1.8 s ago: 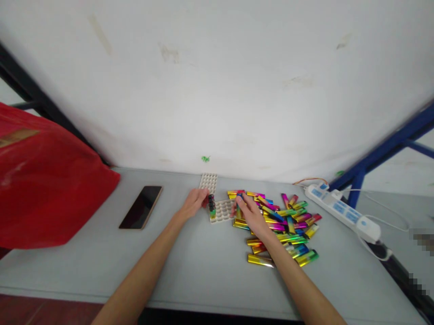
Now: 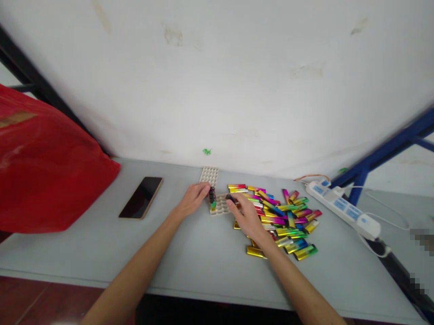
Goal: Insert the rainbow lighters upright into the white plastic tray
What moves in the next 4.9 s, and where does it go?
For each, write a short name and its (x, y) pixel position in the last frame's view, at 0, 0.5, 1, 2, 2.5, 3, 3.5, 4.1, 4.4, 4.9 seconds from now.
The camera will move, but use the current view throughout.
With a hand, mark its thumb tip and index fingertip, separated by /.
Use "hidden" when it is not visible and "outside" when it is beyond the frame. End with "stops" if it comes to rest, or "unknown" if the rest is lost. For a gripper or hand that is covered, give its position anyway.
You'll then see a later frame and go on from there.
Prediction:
blue metallic lighter: (232, 199) (223, 205) (220, 205) (214, 204) (212, 204) (211, 204) (213, 206) stops
blue and gold lighter: hidden hidden hidden hidden hidden (240, 202) (242, 197) (246, 203) (246, 199) (232, 196)
left hand: (211, 186)/(208, 197) (211, 186)/(206, 198) (213, 187)/(207, 198) (220, 206)/(217, 177) (222, 215)/(219, 181) (220, 215)/(215, 198) (222, 217)/(216, 199) (223, 219)/(218, 201) stops
right hand: (228, 200)/(225, 201) (219, 208)/(218, 206) (215, 208)/(216, 207) (236, 234)/(236, 222) (235, 212)/(232, 211) (244, 195)/(245, 190) (240, 194)/(239, 196) (238, 200)/(243, 210) (236, 197)/(241, 207) (230, 197)/(230, 201)

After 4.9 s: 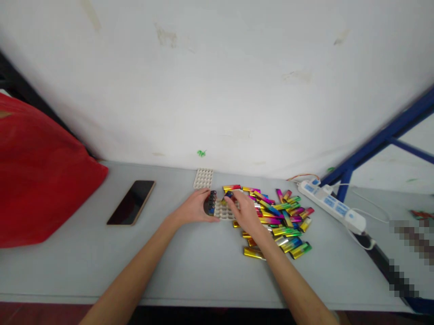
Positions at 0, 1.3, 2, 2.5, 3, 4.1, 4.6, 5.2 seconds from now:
blue and gold lighter: (227, 198) hidden (218, 195) stops
gold metallic lighter: hidden hidden (245, 192) (249, 194) (241, 196) (241, 203) (231, 201) (221, 199)
right hand: (225, 198)/(226, 202) (244, 206)/(242, 199) (247, 194)/(243, 190) (240, 193)/(245, 198) (238, 193)/(239, 205) (233, 199)/(240, 211) (225, 200)/(227, 207) (218, 202)/(220, 200)

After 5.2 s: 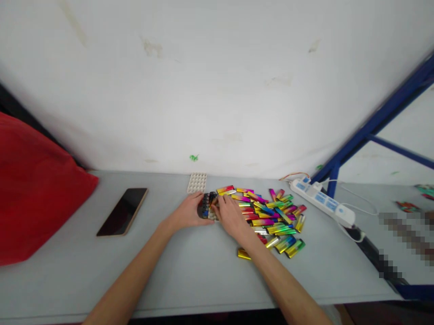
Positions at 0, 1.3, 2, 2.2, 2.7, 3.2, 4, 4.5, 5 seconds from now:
white plastic tray: (214, 214) (219, 209) (221, 203) (221, 203) (220, 205) (217, 210) (215, 210) (219, 209) (220, 206)
blue metallic lighter: (205, 213) (205, 209) stops
magenta and gold lighter: hidden (240, 194) (241, 197) (242, 198) (237, 196) (220, 203) (215, 199) stops
left hand: (213, 223)/(208, 207) (214, 218)/(208, 201) (215, 212)/(208, 190) (214, 211)/(208, 191) (212, 213)/(208, 193) (212, 217)/(211, 198) stops
right hand: (213, 205)/(215, 203) (235, 193)/(237, 191) unknown

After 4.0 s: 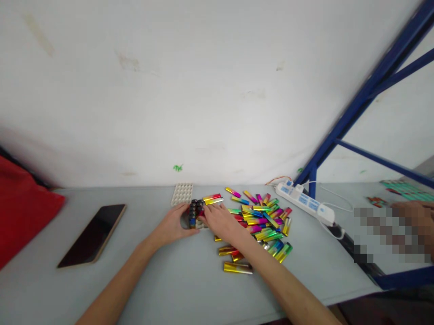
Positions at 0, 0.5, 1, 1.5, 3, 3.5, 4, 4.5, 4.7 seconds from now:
dark blue and gold lighter: hidden hidden hidden (253, 209) (221, 212) (221, 213) (208, 211) (205, 213) (203, 214)
right hand: (198, 218)/(202, 213) (201, 218)/(205, 216) (229, 205)/(231, 210) (254, 210)/(249, 207) (219, 198)/(220, 219) (218, 199)/(220, 218) (204, 214)/(207, 216) (203, 215)/(203, 217) (203, 217)/(201, 215)

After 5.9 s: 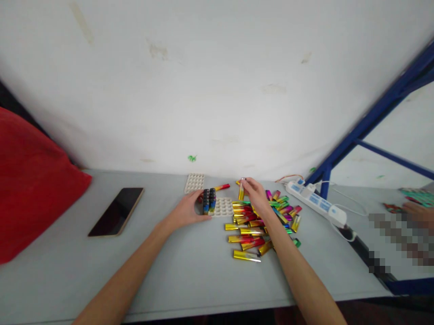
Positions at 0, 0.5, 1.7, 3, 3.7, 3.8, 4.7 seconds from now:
silver and gold lighter: (241, 190) (236, 200) (221, 207) (210, 207) (209, 207) (210, 207) (208, 211)
red and gold lighter: (222, 187) (222, 187) (222, 187) (222, 187) (236, 190) (238, 189) (237, 200)
right hand: (242, 181)/(240, 184) (234, 186)/(235, 206) (217, 201)/(220, 205) (225, 189)/(222, 181) (238, 194)/(235, 191) (238, 191)/(236, 188) (230, 196)/(236, 209)

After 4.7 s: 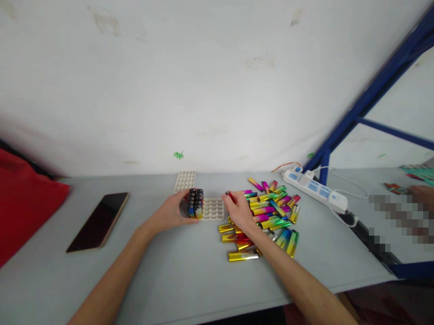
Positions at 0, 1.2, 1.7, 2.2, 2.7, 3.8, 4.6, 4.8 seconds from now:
red and gold lighter: (229, 196) (211, 194) (212, 198) (210, 195) (208, 193) (208, 193) (207, 192) hidden
magenta and gold lighter: (256, 184) (256, 184) (256, 184) (255, 183) (246, 171) (221, 198) (209, 195) (208, 195)
right hand: (221, 193)/(228, 206) (209, 201)/(214, 205) (210, 206)/(212, 205) (257, 184)/(257, 183) (244, 165)/(243, 167) (221, 184)/(217, 204) (212, 200)/(208, 196) (211, 200)/(214, 203)

